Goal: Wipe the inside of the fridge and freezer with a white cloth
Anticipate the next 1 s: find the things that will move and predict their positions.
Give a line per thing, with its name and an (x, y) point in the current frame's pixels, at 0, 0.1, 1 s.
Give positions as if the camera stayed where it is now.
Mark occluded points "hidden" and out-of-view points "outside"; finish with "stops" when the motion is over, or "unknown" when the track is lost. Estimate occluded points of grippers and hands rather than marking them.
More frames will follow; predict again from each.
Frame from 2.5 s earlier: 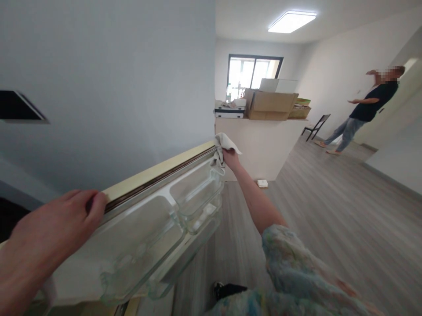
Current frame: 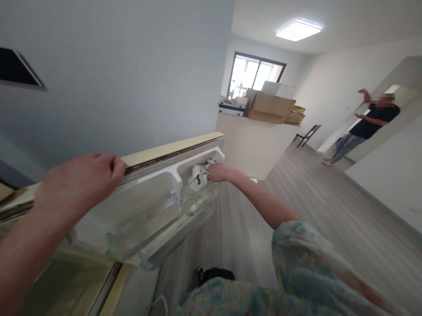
white cloth: (200, 176) (191, 179) (100, 222)

